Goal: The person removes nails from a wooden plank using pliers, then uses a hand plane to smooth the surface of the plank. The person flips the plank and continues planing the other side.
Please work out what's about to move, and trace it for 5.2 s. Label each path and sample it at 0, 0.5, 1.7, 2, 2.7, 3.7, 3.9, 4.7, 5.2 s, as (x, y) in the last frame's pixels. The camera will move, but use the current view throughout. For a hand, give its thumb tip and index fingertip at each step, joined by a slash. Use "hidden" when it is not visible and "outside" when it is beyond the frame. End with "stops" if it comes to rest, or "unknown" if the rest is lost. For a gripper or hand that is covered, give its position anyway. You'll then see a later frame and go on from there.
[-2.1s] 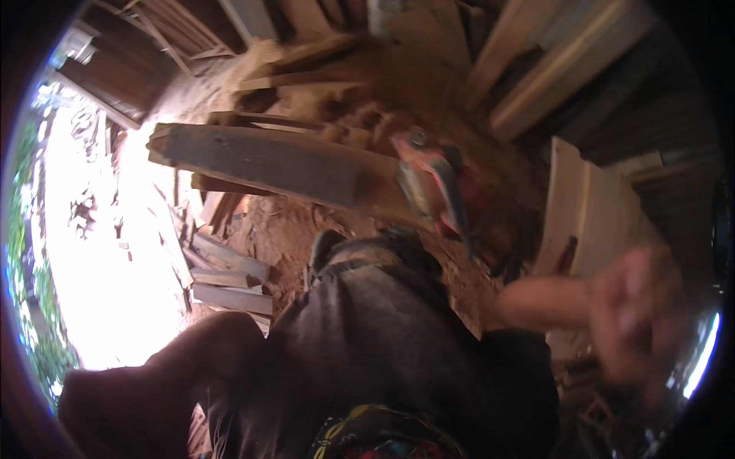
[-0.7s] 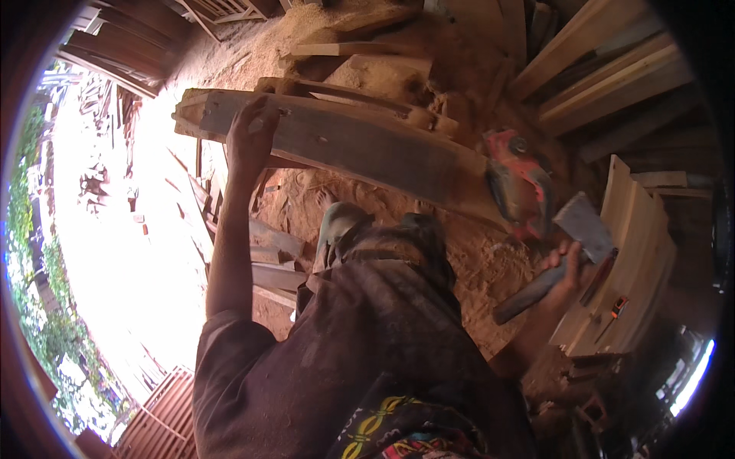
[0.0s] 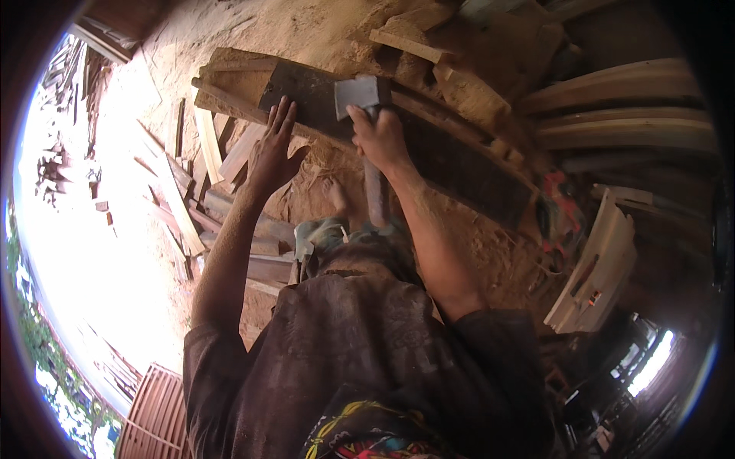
dark weathered wooden plank: (402, 138) (402, 138) (392, 128) (387, 114) (384, 135) (391, 154) (394, 149) stops
short-handled axe: (367, 124) (410, 150) (435, 221) (456, 298) (489, 298) (466, 227) (459, 217) (457, 198) (315, 103)
left hand: (305, 148)/(293, 101) (299, 150)/(294, 121) (385, 156)/(405, 115) (378, 157)/(426, 104) (406, 161)/(411, 125) (331, 137)/(345, 99) (327, 130)/(343, 95) (271, 91)/(274, 85) (266, 96)/(275, 99)
right hand: (356, 113)/(362, 133) (404, 131)/(404, 144) (435, 227)/(447, 213) (461, 286)/(458, 292) (493, 288)/(505, 288) (470, 223)/(504, 226) (459, 210)/(500, 206) (445, 183)/(470, 181) (301, 104)/(340, 73)

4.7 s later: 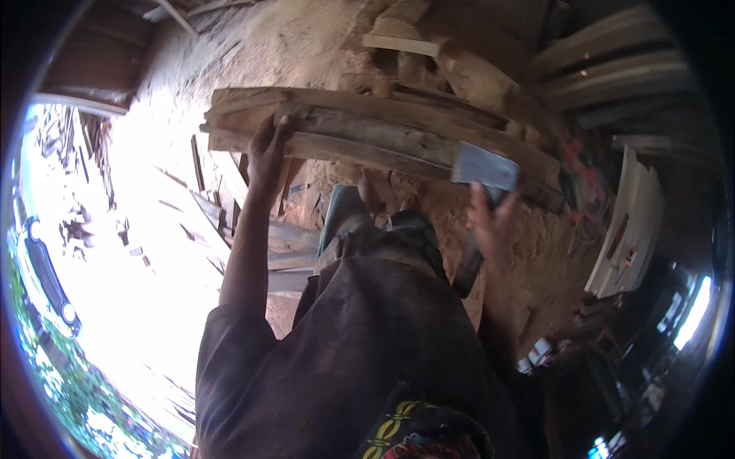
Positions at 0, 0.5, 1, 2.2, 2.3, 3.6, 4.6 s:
short-handled axe: (483, 193) (326, 122) (556, 240) (506, 282) (507, 284) (511, 275) (582, 211)
left hand: (282, 121)/(284, 111) (278, 124)/(288, 123) (268, 121)/(276, 113) (436, 160)/(447, 135) (431, 159)/(445, 133) (371, 204)/(379, 187) (488, 195)/(486, 199)
right hand: (470, 180)/(493, 171) (316, 130)/(346, 89) (555, 219)/(574, 229) (506, 266)/(527, 260) (510, 265)/(530, 258) (513, 262)/(528, 257) (579, 211)/(592, 204)

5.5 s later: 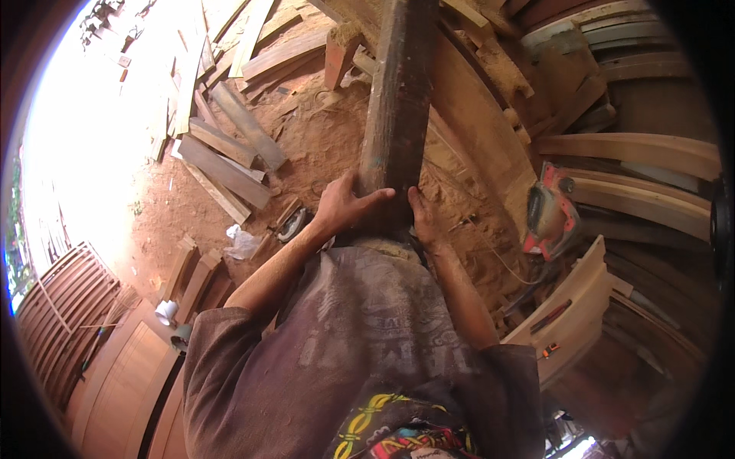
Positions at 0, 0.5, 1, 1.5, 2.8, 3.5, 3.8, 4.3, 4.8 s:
dark weathered wooden plank: (400, 98) (434, 89) (426, 97) (406, 98) (447, 120) (418, 101) (420, 87) (477, 3) (472, 11)
left hand: (386, 190)/(361, 188) (408, 194)/(389, 187) (390, 163)/(407, 183) (370, 153)/(399, 164) (409, 175)/(388, 178) (424, 185)/(432, 184) (435, 150)/(446, 150) (572, 143)/(531, 68) (550, 133)/(518, 72)
right hand: (411, 187)/(406, 183) (422, 189)/(401, 186) (426, 188)/(420, 184) (361, 195)/(403, 162) (448, 178)/(435, 178) (452, 211)/(452, 171) (476, 178)/(477, 132) (577, 110)/(573, 51) (565, 110)/(567, 47)

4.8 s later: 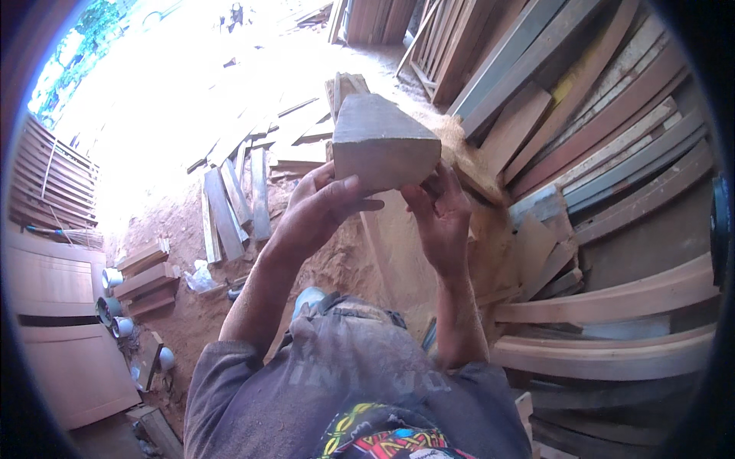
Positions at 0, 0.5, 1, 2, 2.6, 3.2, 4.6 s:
dark weathered wooden plank: (381, 132) (377, 207) (391, 194) stops
red electric hand planer: (433, 335) (433, 335) (453, 344) (409, 229) (388, 150) (413, 264) (427, 278)
left hand: (348, 177)/(373, 161) (369, 255)/(379, 267) (378, 278)/(376, 281) (295, 278)/(298, 284) (293, 266)/(296, 271) (293, 284)/(296, 290) (345, 167)/(341, 177)
right hand: (401, 186)/(425, 145) (446, 326)/(468, 308) (480, 348)/(459, 348) (428, 233)/(423, 259) (405, 125)/(396, 145) (430, 285)/(427, 308) (445, 298)/(440, 320)

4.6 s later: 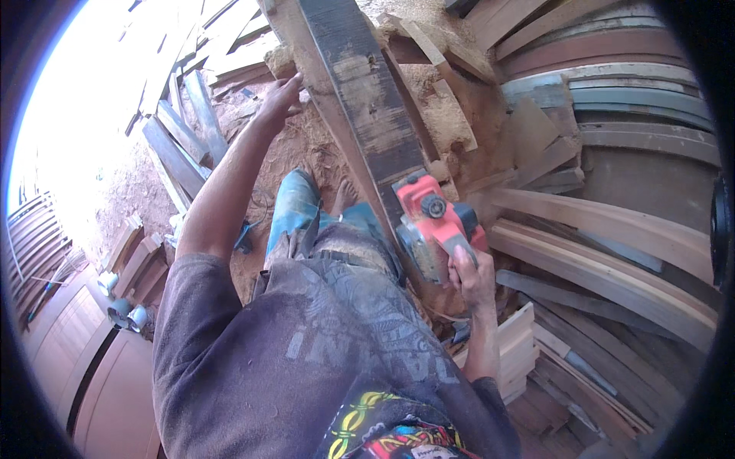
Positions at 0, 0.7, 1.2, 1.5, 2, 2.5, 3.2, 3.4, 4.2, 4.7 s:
red electric hand planer: (438, 229) (388, 90) (352, 12) (401, 173) (387, 143) (344, 25) (430, 192) (416, 147) (352, 20) (411, 200)
left hand: (300, 75)/(298, 84) (315, 71)/(299, 86) (321, 72)/(302, 85) (319, 70)/(307, 83) (324, 71)/(322, 81) (329, 70)/(322, 87) (316, 64)/(302, 87) (316, 67)/(303, 85) (321, 72)/(306, 88) (323, 68)/(318, 84)
right hand: (458, 248)/(453, 269) (407, 80)/(409, 111) outside/(350, 5) (425, 186)/(423, 212) (410, 147)/(409, 177) outside/(344, 11) (451, 211)/(445, 233) (435, 152)/(433, 179) outside/(358, 18) (433, 225)/(430, 242)

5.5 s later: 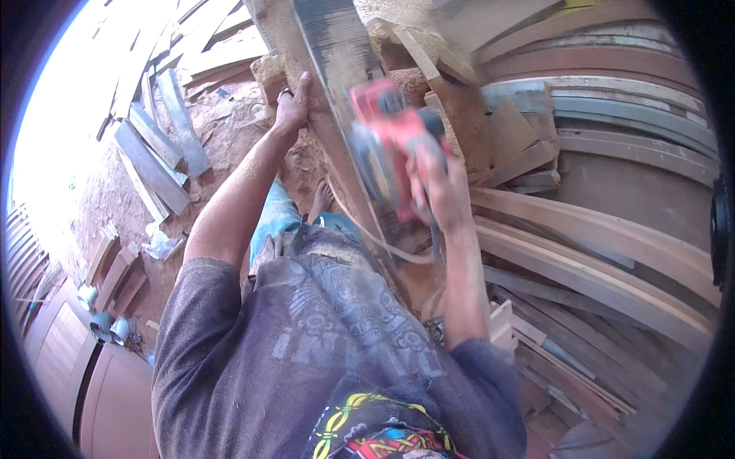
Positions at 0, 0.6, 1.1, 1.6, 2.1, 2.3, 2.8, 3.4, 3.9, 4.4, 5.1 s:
red electric hand planer: (395, 149) (415, 170) (353, 28) (382, 134) (394, 191) (378, 147) (371, 94) (418, 186) (365, 44) (371, 26) (454, 250)
left hand: (309, 73)/(297, 91) (304, 73)/(286, 86) (310, 79)/(287, 93) (310, 74)/(289, 85) (313, 72)/(302, 85) (316, 77)/(299, 85) (314, 74)/(297, 90) (302, 73)/(291, 95) (305, 87)/(288, 95) (310, 84)/(298, 98) (327, 132)/(394, 97)
right hand: (419, 137)/(409, 161) (434, 177)/(428, 202) outside/(367, 27) (422, 138)/(400, 165) (417, 202)/(413, 226) (403, 143)/(400, 176) (399, 72)/(388, 103) (438, 191)/(431, 215) (378, 17)/(363, 38) (412, 20)/(387, 40) (477, 272)/(457, 264)

